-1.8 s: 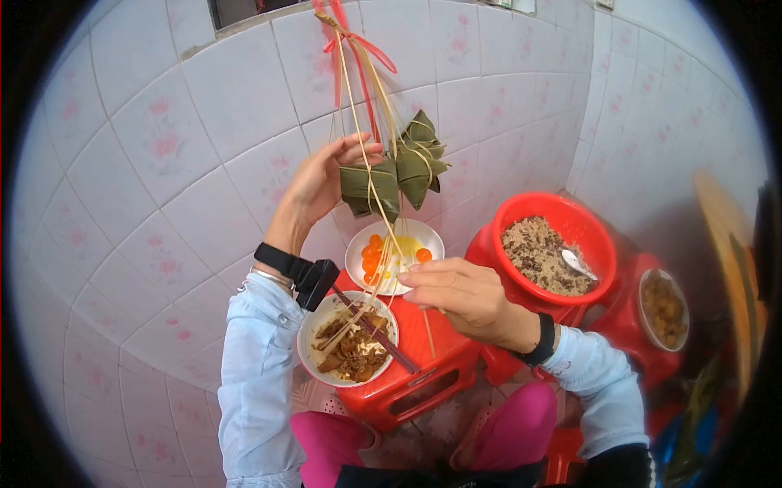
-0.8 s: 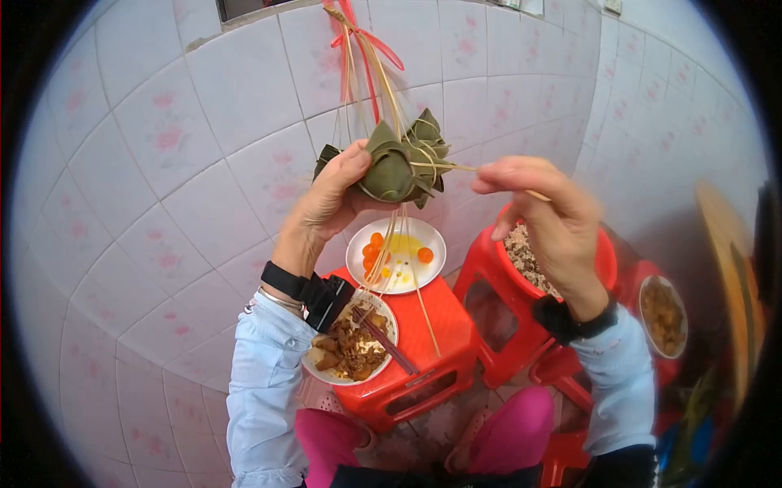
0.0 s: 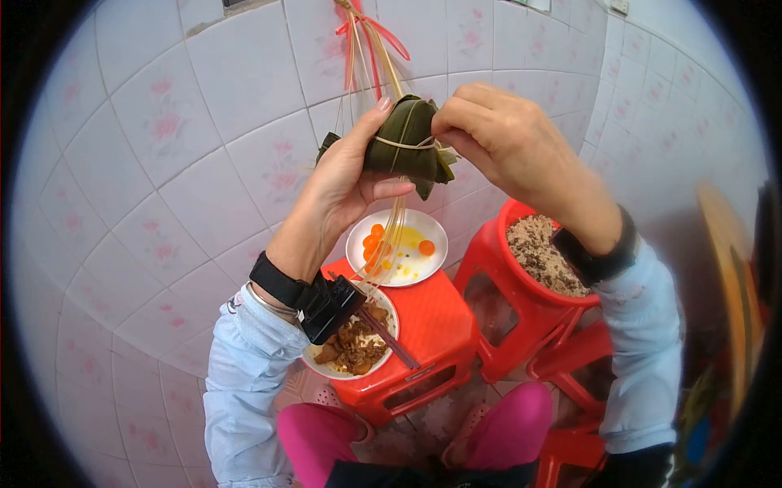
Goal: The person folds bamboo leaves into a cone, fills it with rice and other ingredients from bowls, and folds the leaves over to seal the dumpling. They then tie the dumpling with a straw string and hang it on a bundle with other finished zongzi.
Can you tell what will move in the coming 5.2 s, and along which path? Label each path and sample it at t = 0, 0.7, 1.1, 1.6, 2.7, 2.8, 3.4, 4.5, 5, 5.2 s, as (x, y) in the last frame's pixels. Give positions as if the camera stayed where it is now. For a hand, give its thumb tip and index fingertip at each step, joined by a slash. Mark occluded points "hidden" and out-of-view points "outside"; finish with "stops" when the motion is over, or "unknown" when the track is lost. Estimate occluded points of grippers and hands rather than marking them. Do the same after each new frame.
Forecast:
green leaf-wrapped zongzi: (403, 140) (406, 148) (405, 148) (405, 150) (404, 154) (402, 152) (411, 167) (406, 159) (401, 167) (399, 167)
straw tying string: (409, 145) (411, 152) (406, 151) (400, 151) (393, 154) (390, 153) (403, 191) (402, 168) stops
left hand: (383, 100)/(409, 120) (390, 110)/(407, 131) (386, 109)/(404, 133) (393, 114)/(408, 140) (401, 120)/(412, 150) (398, 119)/(409, 149) (410, 142)/(406, 158) (406, 182)/(401, 139) (405, 184)/(405, 141) (400, 183)/(397, 147)
right hand: (453, 140)/(451, 127) (447, 143)/(451, 135) (440, 140)/(448, 131) (432, 148)/(436, 142) (418, 174)/(418, 169) (412, 182)/(410, 174) (390, 295)/(386, 286) (430, 153)/(432, 153) (415, 158)/(419, 154) (411, 157)/(416, 154)

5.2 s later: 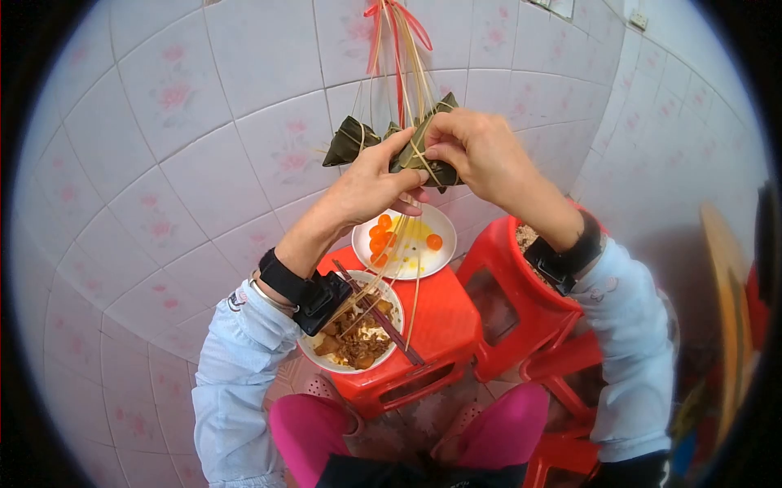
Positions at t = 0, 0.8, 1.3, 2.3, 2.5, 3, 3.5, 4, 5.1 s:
green leaf-wrapped zongzi: (424, 156) (414, 162) (412, 162) (402, 167) (400, 169) (396, 164) (391, 161) (382, 161) (378, 163)
straw tying string: (423, 159) (411, 164) (412, 162) (395, 158) (393, 159) (394, 160) (390, 159) (383, 156) (390, 165)
left hand: (426, 174)/(421, 136) (408, 173)/(412, 142) (410, 171)/(406, 142) (395, 167)/(386, 140) (395, 168)/(388, 140) (392, 181)/(387, 138) (393, 176)/(384, 141) (376, 158)/(370, 144) (380, 161)/(372, 139)
right hand: (439, 148)/(444, 145) (429, 156)/(430, 144) (425, 153)/(428, 144) (417, 150)/(411, 135) (412, 153)/(405, 137) (412, 156)/(411, 146) (405, 158)/(408, 152) (397, 180)/(400, 153) (402, 175)/(383, 139)

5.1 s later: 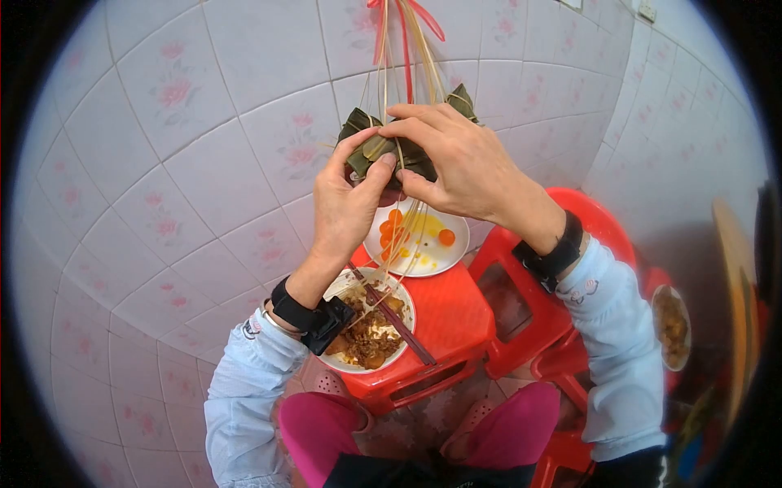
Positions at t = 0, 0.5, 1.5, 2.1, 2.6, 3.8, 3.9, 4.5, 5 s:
green leaf-wrapped zongzi: (387, 156) (386, 153) (393, 171) (390, 167) (385, 155) (404, 153) (403, 151) (447, 145) (444, 149)
straw tying string: (400, 159) (382, 168) (408, 170) (406, 162) (400, 155) (450, 167) (431, 172) (462, 159) (459, 156)
left hand: (389, 155)/(381, 132) (360, 140)/(374, 129) (395, 109)/(403, 122) (395, 57)/(403, 67) (378, 40)/(369, 53) (380, 121)/(410, 125) (384, 119)/(407, 131) (429, 132)/(441, 121) (439, 139)/(438, 126)
right hand: (413, 169)/(392, 132) (407, 230)/(392, 213) (412, 268)/(416, 261) (412, 276)/(415, 267) (422, 270)/(427, 261) (521, 155)/(493, 157) (539, 147)/(504, 148) (512, 161)/(519, 154) (483, 160)/(489, 157)

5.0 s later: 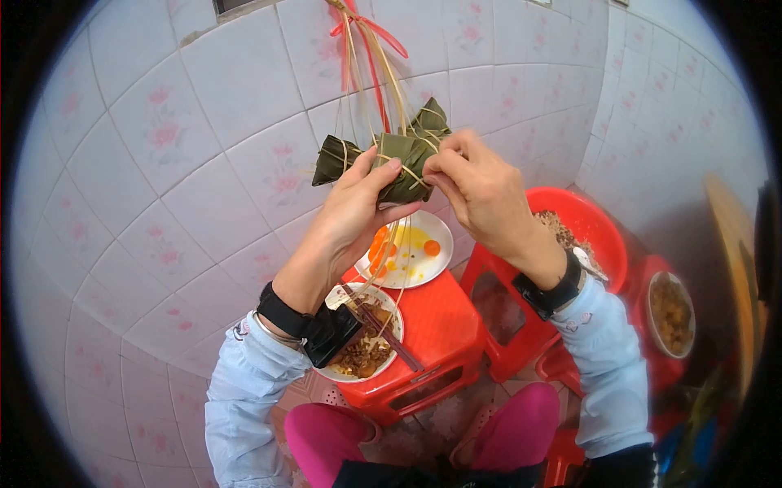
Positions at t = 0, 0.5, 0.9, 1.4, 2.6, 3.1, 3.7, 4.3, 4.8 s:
green leaf-wrapped zongzi: (403, 168) (401, 166) (400, 170) (402, 171) (391, 170) (394, 169) (392, 183) (379, 185) (338, 186)
straw tying string: (413, 174) (408, 171) (404, 175) (408, 185) (383, 165) (376, 169) (391, 197) (374, 190) (348, 187)
left hand: (394, 160)/(398, 147) (394, 159)/(397, 149) (399, 164)/(382, 153) (388, 161)/(384, 151) (391, 167)/(370, 154) (382, 168)/(374, 155) (380, 178)/(378, 160) (359, 191)/(363, 159) (314, 182)/(323, 169)
right hand: (437, 174)/(441, 171) (433, 198)/(427, 188) (424, 204)/(423, 193) (420, 225)/(416, 216) (411, 196)/(409, 184) (388, 225)/(387, 216) (381, 298)/(388, 291) (390, 158)/(382, 175) (372, 206)/(363, 188)

